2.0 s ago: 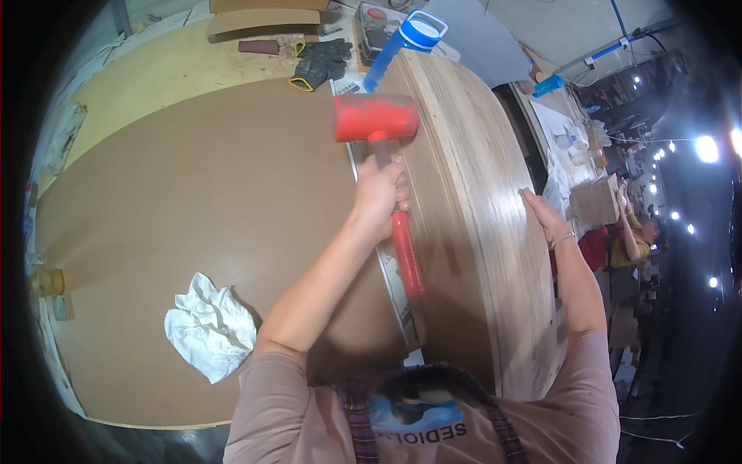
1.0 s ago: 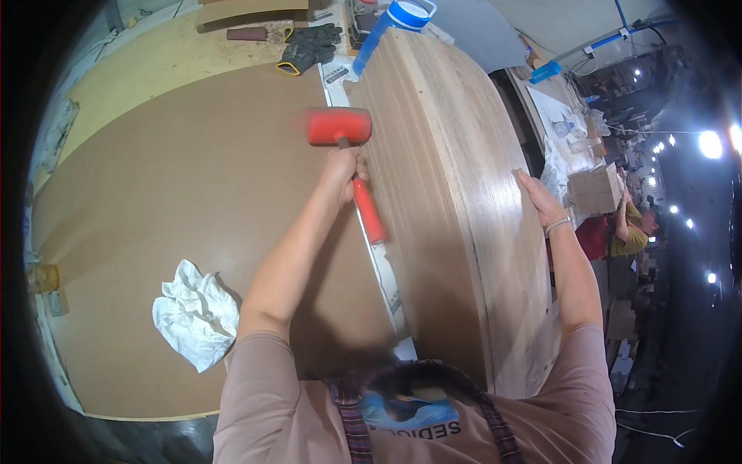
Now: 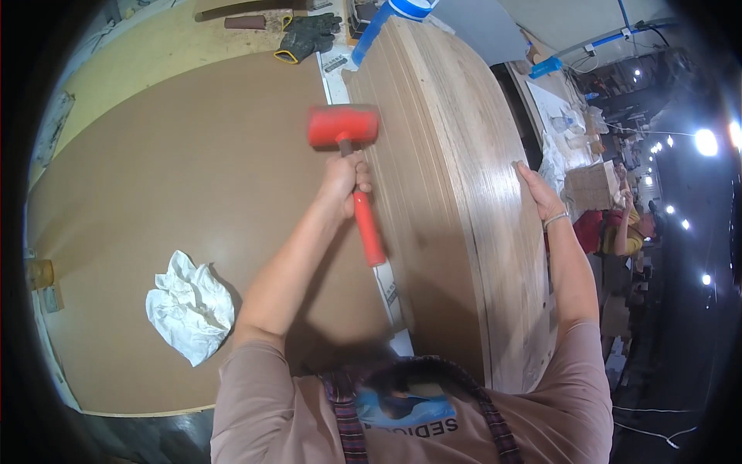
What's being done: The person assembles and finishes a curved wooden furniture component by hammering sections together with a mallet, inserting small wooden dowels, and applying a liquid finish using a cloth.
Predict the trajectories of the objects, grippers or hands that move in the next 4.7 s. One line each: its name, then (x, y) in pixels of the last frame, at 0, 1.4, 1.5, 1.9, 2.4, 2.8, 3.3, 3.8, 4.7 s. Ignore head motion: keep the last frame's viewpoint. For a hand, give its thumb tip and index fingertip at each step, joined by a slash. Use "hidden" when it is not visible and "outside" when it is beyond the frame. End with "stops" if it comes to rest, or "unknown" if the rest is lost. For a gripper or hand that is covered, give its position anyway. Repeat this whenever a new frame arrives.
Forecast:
red rubber mallet: (347, 148) (375, 186) (377, 189) (387, 205) (378, 276) (401, 330) (415, 379) (423, 409) (459, 430)
left hand: (362, 154)/(358, 156) (399, 203)/(396, 204) (401, 208)/(397, 208) (406, 224)/(403, 224) (400, 299)/(394, 292) (414, 355)/(409, 346) (426, 390)/(425, 370) (431, 416)/(430, 406) (451, 430)/(452, 432)
right hand: (518, 163)/(502, 173) (521, 161)/(509, 168) (517, 160)/(504, 168) (517, 159)/(505, 168) (539, 194)/(529, 213) (550, 270)/(539, 285) (551, 260)/(540, 270) (548, 240)/(538, 239) (545, 321)/(529, 321)

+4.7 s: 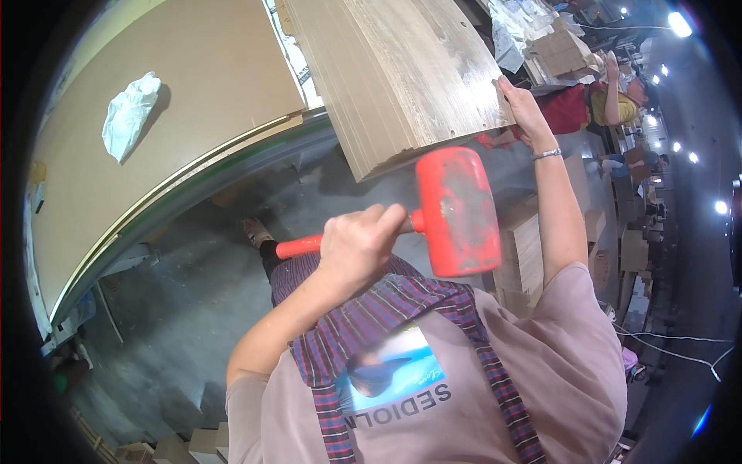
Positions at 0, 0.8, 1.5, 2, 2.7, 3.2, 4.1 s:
red rubber mallet: (406, 223) (332, 268) (226, 300) (216, 297) (113, 276) (43, 262) (48, 182)
left hand: (394, 227)/(392, 222) (321, 279)/(319, 271) (246, 310)/(240, 308) (241, 303)/(237, 306) (133, 284)/(127, 278) (49, 268)/(46, 268) (54, 185)/(52, 184)
right hand: (500, 79)/(487, 95) (421, 135)/(424, 116) (406, 174)/(412, 163) (407, 147)/(408, 132) (435, 140)/(438, 137) (502, 153)/(498, 159) (515, 142)/(505, 148)

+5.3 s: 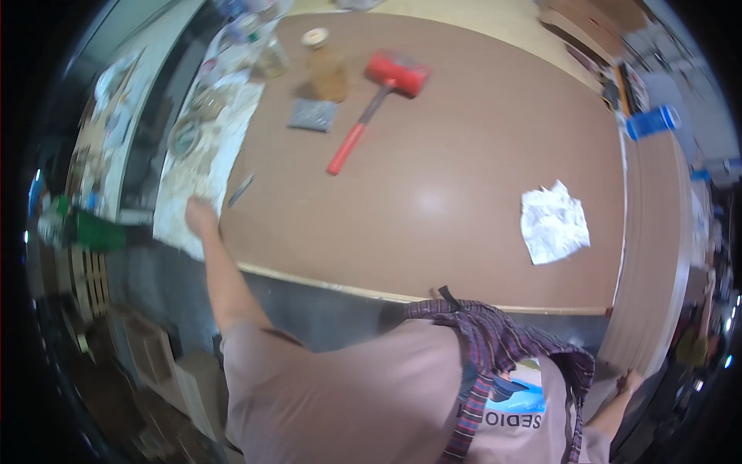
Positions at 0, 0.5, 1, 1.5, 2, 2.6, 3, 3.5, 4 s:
small gray sanding block: hidden (400, 142) (640, 369) (654, 401) (656, 405) (653, 404) (646, 403) (633, 387) (627, 379)
left hand: (204, 202)/(197, 199) (371, 131)/(370, 116) (618, 341)/(621, 333) (631, 382)/(640, 376) (629, 386)/(640, 389) (627, 385)/(637, 386) (617, 388)/(627, 387) (608, 373)/(612, 368) (596, 361)/(600, 355)
right hand: (633, 369)/(628, 372) (624, 375)/(625, 377) (656, 379)/(657, 375) (664, 353)/(664, 353) (664, 357)/(666, 355) (663, 357)/(666, 354) (662, 360)/(665, 356) (638, 380)/(651, 372) (644, 373)/(642, 372)

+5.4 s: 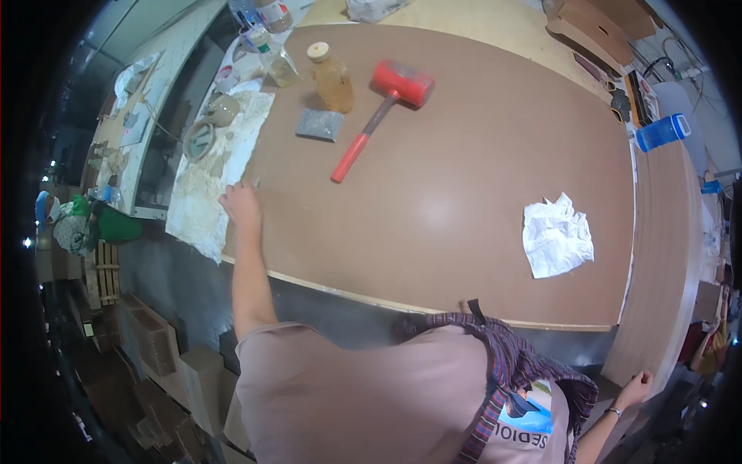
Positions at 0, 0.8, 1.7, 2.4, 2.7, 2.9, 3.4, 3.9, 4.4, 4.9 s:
thin metal blade: (255, 186) hidden (567, 324) (656, 379) (649, 377) (643, 376) (630, 372) (617, 368) stops
left hand: (251, 191)/(249, 189) (452, 239)/(446, 235) (586, 331)/(582, 330) (662, 362)/(669, 357) (661, 362)/(668, 357) (662, 363)/(669, 358) (663, 362)/(669, 357) (662, 362)/(669, 358) (663, 359)/(670, 353) (665, 356)/(671, 349)
right hand: (642, 373)/(644, 371) (541, 293)/(538, 280) (612, 374)/(610, 368) (659, 388)/(666, 383) (643, 395)/(647, 391) (652, 396)/(656, 390) (633, 400)/(642, 394) (644, 392)/(646, 394) stops

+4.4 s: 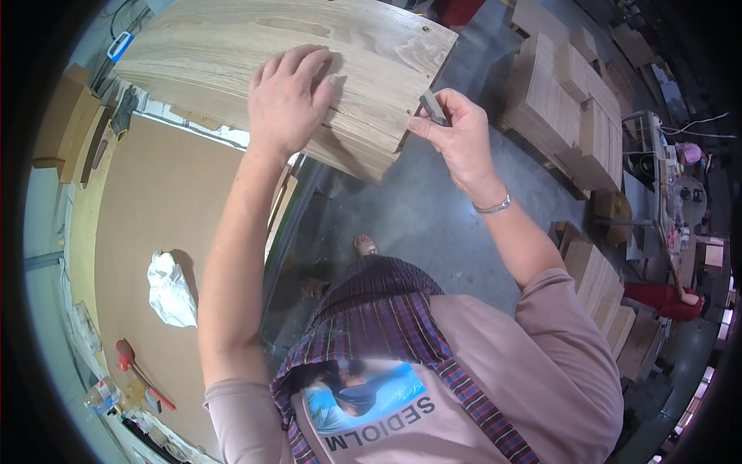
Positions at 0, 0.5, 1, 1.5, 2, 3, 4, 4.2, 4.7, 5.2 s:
thin metal blade: (434, 108) (425, 111) (459, 57) (448, 84) (437, 111) (446, 106) (472, 88) (462, 105) (457, 114) (445, 131)
wood-grain panel with drilled holes: (297, 46) (286, 55) (262, 40) stops
left hand: (330, 77)/(328, 53) (325, 73)/(323, 51) (323, 76)/(323, 51) (327, 76)/(325, 52) (355, 68)/(345, 62) (352, 69)/(349, 58) stops
right hand: (409, 123)/(425, 114) (407, 127)/(418, 114) (451, 70)/(445, 62) (441, 69)/(432, 57) (433, 111)/(418, 97) (445, 118)/(435, 100) (469, 97)/(466, 79) (462, 111)/(453, 91) (456, 123)/(447, 106) (450, 135)/(441, 117)

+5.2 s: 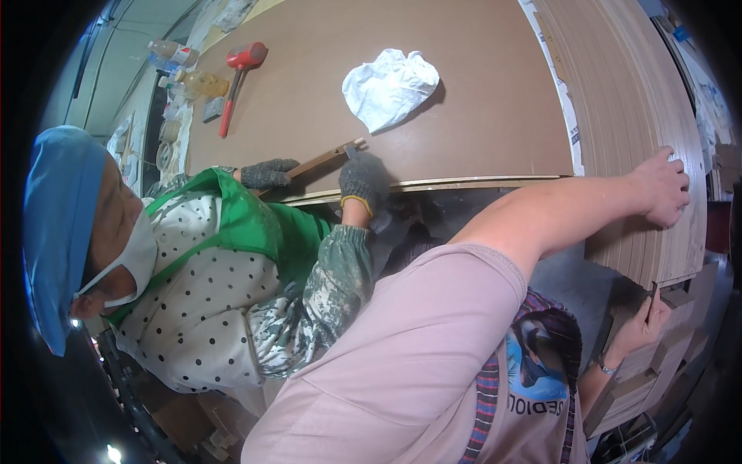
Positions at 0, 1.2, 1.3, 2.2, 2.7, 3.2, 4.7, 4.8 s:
thin metal blade: (653, 295) (662, 299) (662, 298) (664, 284) (671, 284) hidden hidden hidden
left hand: (678, 214)/(677, 203) (680, 213)/(678, 205) (680, 213)/(678, 205) (673, 194)/(671, 188) (674, 199)/(673, 191) (674, 206)/(671, 196) (671, 196)/(679, 192) (670, 195)/(679, 191)
right hand: (651, 299)/(660, 288) (657, 300)/(667, 288) (658, 300)/(668, 288) (659, 285)/(667, 273) (670, 279)/(669, 279) (666, 279)/(664, 276) (649, 291)/(659, 280) (630, 290)/(636, 278)

